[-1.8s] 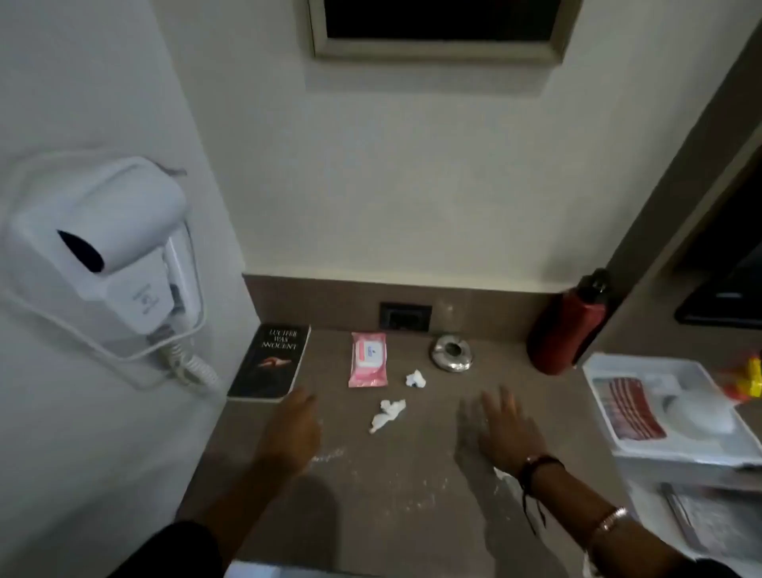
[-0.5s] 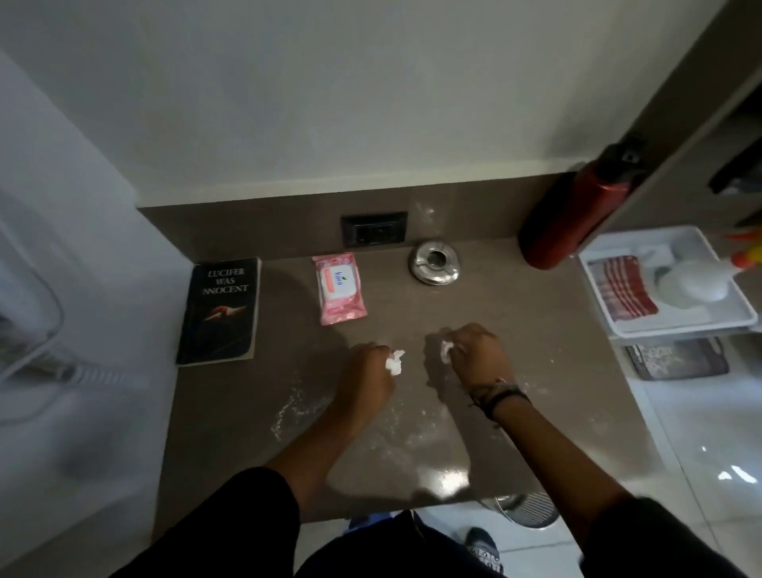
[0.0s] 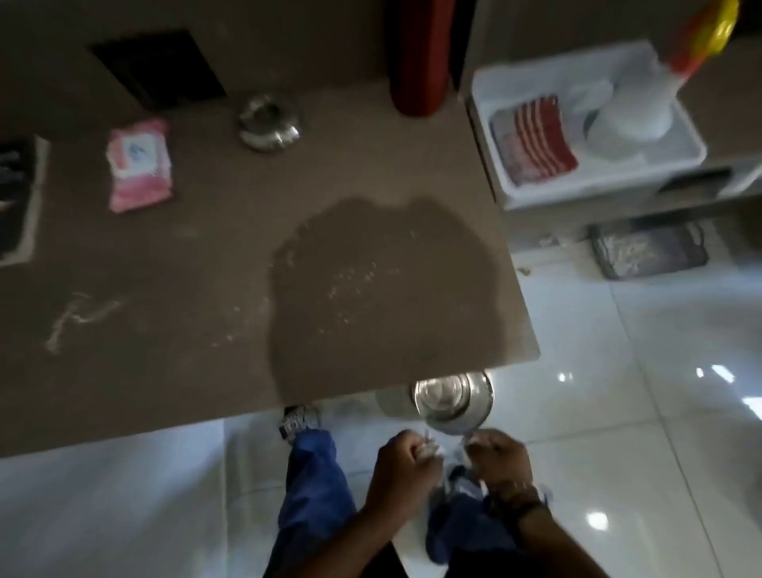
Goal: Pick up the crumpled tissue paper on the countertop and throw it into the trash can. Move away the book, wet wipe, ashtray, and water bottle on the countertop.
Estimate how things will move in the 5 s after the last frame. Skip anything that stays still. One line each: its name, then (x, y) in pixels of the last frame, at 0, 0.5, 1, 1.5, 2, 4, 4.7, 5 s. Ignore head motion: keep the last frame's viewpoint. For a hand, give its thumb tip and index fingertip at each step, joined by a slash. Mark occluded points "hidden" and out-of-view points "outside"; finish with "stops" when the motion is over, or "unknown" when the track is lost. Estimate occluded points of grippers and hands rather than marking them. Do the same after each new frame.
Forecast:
pink wet wipes pack: (139, 166) (139, 166) (139, 166) (119, 153) (1, 162) outside stops
round steel ashtray: (268, 123) (268, 123) (268, 123) (257, 113) (72, 217) outside stops
red water bottle with black cap: (421, 50) (421, 50) (421, 50) (421, 50) hidden (140, 41) outside outside
left hand: (438, 453)/(427, 462) (432, 409)/(426, 403) (126, 197)/(78, 181) (133, 167)/(81, 137) (9, 189)/outside (134, 251)/(91, 209) (127, 217)/(125, 198) (304, 172)/(261, 135)
right hand: (465, 451)/(465, 459) (480, 411)/(475, 409) (230, 181)/(257, 132) (211, 133)/(266, 99) (23, 242)/(55, 181) (81, 98)/(139, 79) (98, 146)/(138, 112) (467, 135)/(519, 125)

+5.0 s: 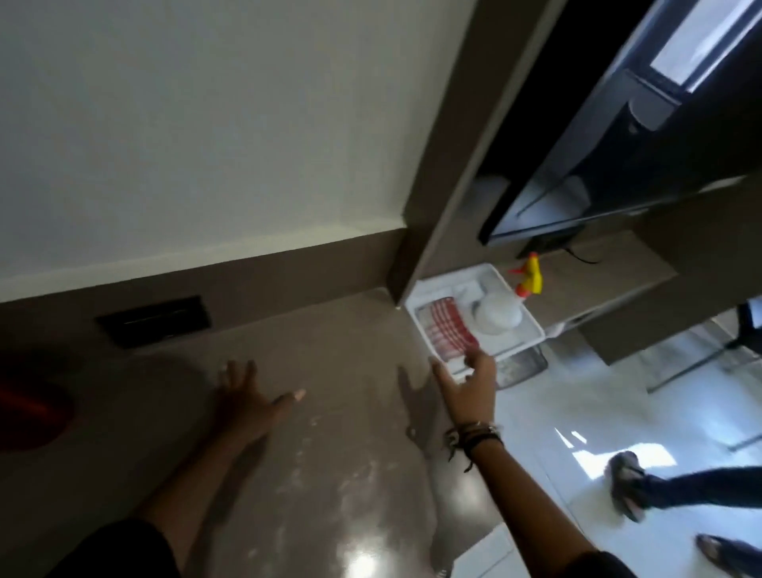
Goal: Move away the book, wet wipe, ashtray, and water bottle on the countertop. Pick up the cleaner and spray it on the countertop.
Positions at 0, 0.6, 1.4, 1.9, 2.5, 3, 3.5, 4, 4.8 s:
white spray bottle with yellow nozzle: (505, 305) (506, 295) outside outside outside (357, 575) outside (525, 412) (503, 297)
left hand: (300, 392)/(249, 359) (325, 388)/(253, 352) outside/(18, 531) outside outside outside outside (426, 390)/(367, 337) (446, 383)/(367, 331)
right hand: (433, 363)/(461, 353) (510, 268)/(520, 248) outside/(408, 568) (383, 573)/outside outside (286, 487)/(298, 483) (388, 541)/(396, 504) (529, 360)/(525, 356) (497, 294)/(523, 299)

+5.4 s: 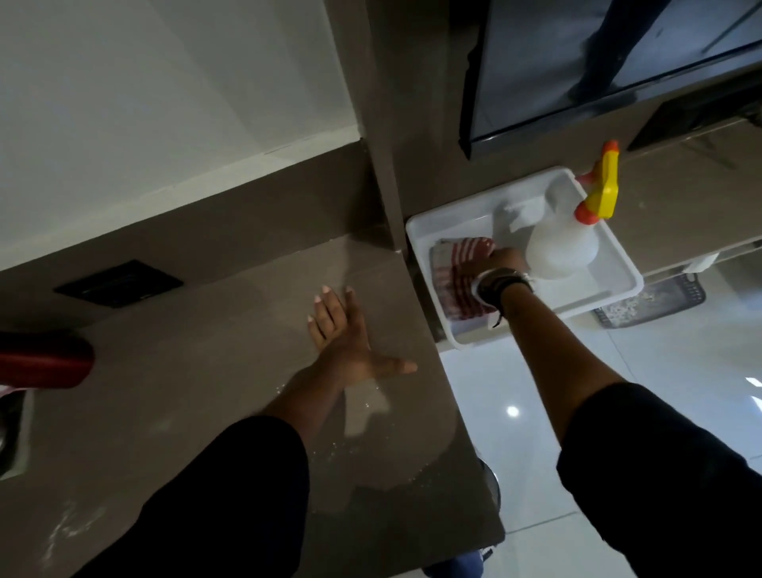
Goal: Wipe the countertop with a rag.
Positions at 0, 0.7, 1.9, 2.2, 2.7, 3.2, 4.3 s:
red and white striped rag: (461, 277) (416, 485) (272, 433) (343, 532) (243, 504) (370, 431) (66, 551)
left hand: (419, 370)/(346, 286) (220, 368)/(222, 339) (187, 401)/(182, 361) (184, 401)/(181, 360) (184, 401)/(184, 361) (191, 398)/(186, 361) outside
right hand: (468, 250)/(474, 266) (404, 500)/(424, 484) (214, 465)/(259, 396) (290, 557)/(339, 504) (178, 536)/(231, 469) (315, 416)/(382, 387) outside/(50, 547)

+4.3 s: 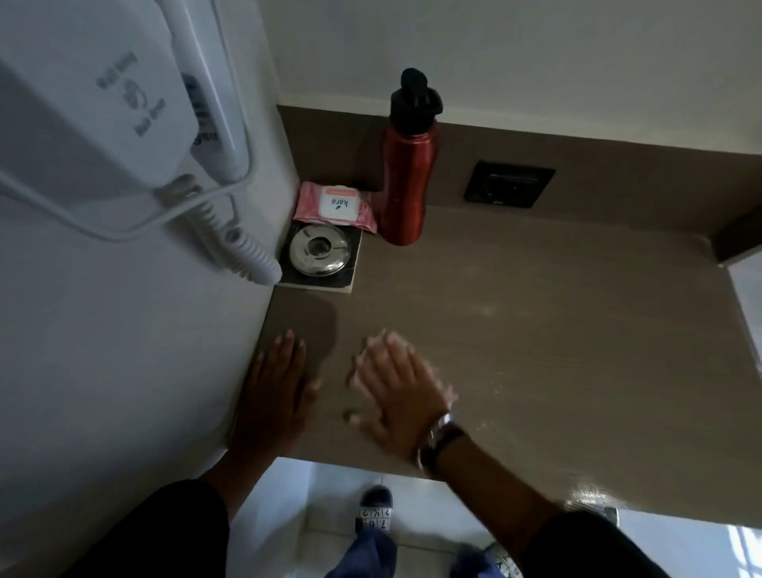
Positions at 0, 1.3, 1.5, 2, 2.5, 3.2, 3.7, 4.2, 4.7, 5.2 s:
red and white striped rag: (396, 372) (535, 313) (404, 314) (542, 435) (548, 444) (562, 334) (536, 342) (581, 461) (696, 472) outside
left hand: (314, 376)/(301, 350) (319, 380)/(298, 348) (319, 380)/(299, 348) (314, 379)/(298, 348) (308, 378)/(297, 350) (318, 379)/(298, 349) (324, 385)/(295, 353) (536, 401)/(509, 366) (622, 395)/(604, 423) outside
right hand: (357, 414)/(367, 363) (497, 293)/(529, 285) (349, 331)/(375, 298) (501, 443)/(514, 423) (500, 430)/(533, 415) (525, 322)/(560, 307) (482, 333)/(508, 308) (508, 511)/(573, 433) (723, 499)/(667, 443) outside

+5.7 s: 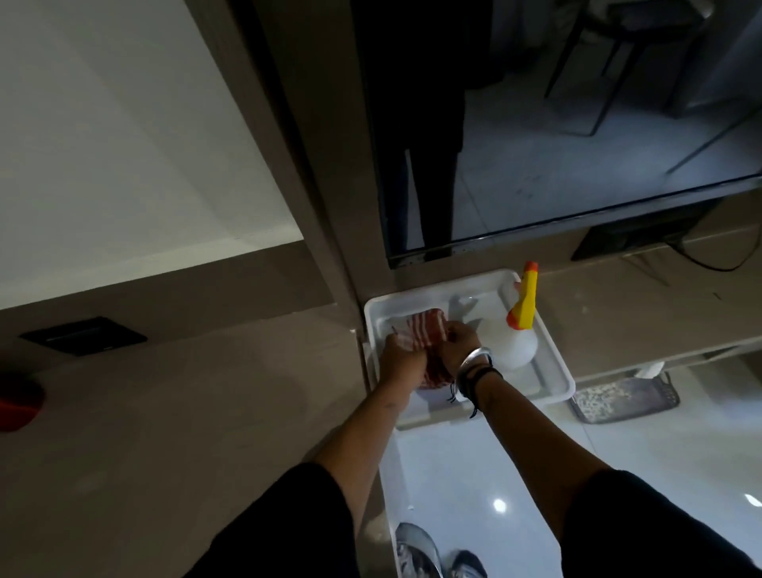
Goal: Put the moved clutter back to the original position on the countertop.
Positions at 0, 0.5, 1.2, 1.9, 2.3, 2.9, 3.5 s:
pink wet wipes pack: outside outside outside outside outside outside (168, 381)
red water bottle with black cap: (17, 403) (17, 403) outside (141, 315) outside stops
left hand: (419, 359)/(427, 349) (257, 432)/(244, 415) (2, 546)/outside (9, 552)/outside (9, 547)/outside (7, 547)/outside (1, 550)/outside
right hand: (433, 334)/(432, 340) (352, 386)/(358, 365) outside (247, 302)/(303, 288) (115, 398)/(139, 389) outside (145, 405)/(191, 379)

